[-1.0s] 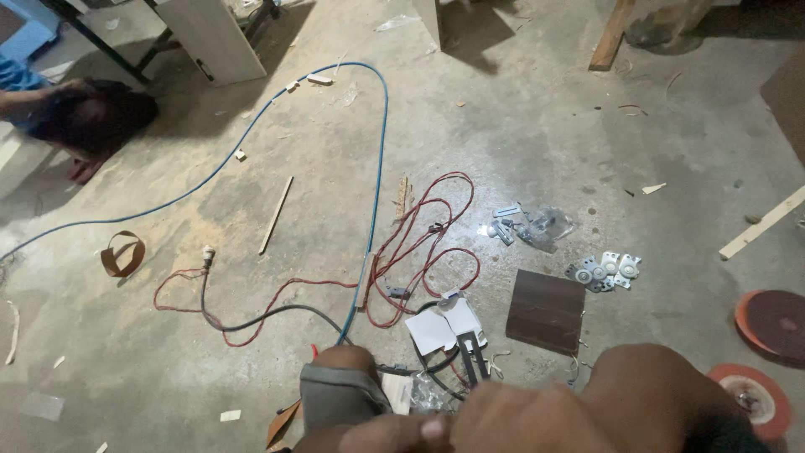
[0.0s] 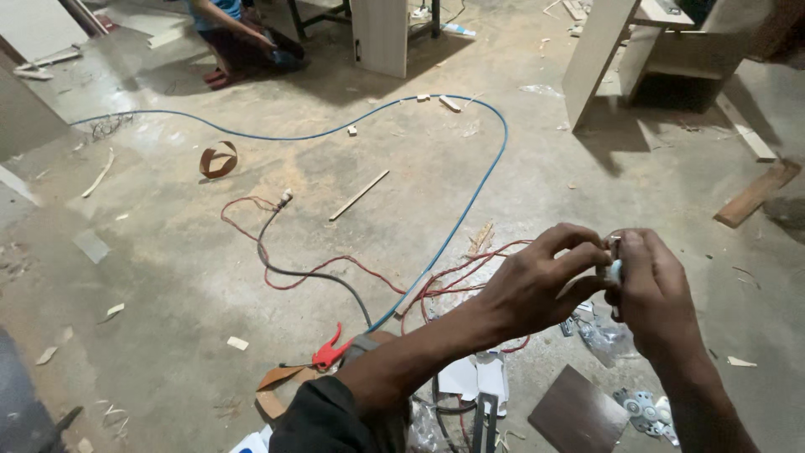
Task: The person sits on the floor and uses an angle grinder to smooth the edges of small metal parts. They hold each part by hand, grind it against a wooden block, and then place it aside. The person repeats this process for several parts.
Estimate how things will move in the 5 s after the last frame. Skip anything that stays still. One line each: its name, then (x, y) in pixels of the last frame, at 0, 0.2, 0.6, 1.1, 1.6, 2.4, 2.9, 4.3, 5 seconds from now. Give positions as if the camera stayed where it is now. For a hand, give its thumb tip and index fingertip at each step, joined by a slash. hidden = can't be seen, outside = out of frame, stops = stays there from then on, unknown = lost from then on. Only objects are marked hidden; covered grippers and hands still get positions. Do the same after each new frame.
metal bracket with white roller: (616, 271) (616, 262) (587, 306) (600, 271) (655, 336) (618, 382) (618, 382) (618, 382) (632, 382)
left hand: (608, 287)/(608, 262) (600, 273)/(603, 263) (547, 207)/(550, 203) (580, 275)/(593, 245) (641, 341)/(632, 326) outside outside outside (606, 389)/(625, 375)
right hand: (631, 238)/(605, 249) (633, 232)/(607, 247) (599, 256)/(578, 268) (626, 240)/(607, 247) (689, 376)/(696, 364) outside outside outside outside

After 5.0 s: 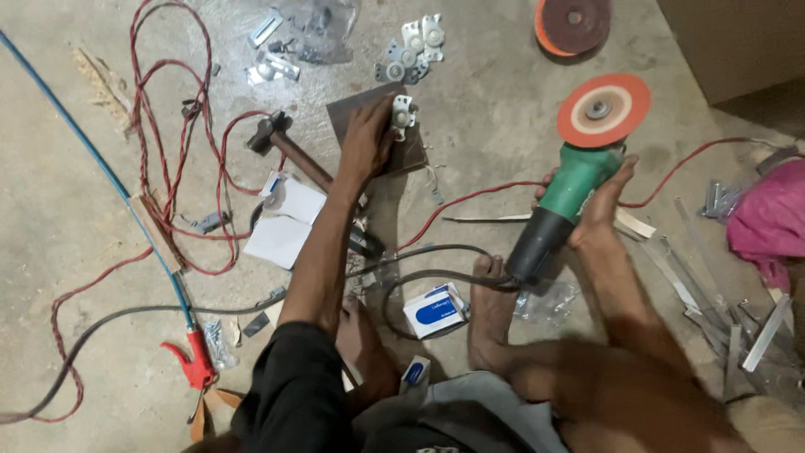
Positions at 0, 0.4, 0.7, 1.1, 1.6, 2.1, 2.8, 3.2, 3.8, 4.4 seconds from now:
green angle grinder with orange disc: (575, 184) (582, 157) (544, 144) (503, 157) (484, 153) (481, 153) (480, 149) stops
left hand: (393, 136)/(393, 107) (408, 132)/(397, 110) (408, 136)/(402, 120) stops
right hand: (646, 163)/(564, 169) (642, 86)/(560, 127) (564, 68)/(520, 122) (513, 92)/(481, 147) (496, 93)/(468, 147) (492, 92)/(464, 145) (491, 88)/(464, 142) (488, 87)/(464, 140) (492, 85)/(473, 144) (493, 85)/(475, 136)

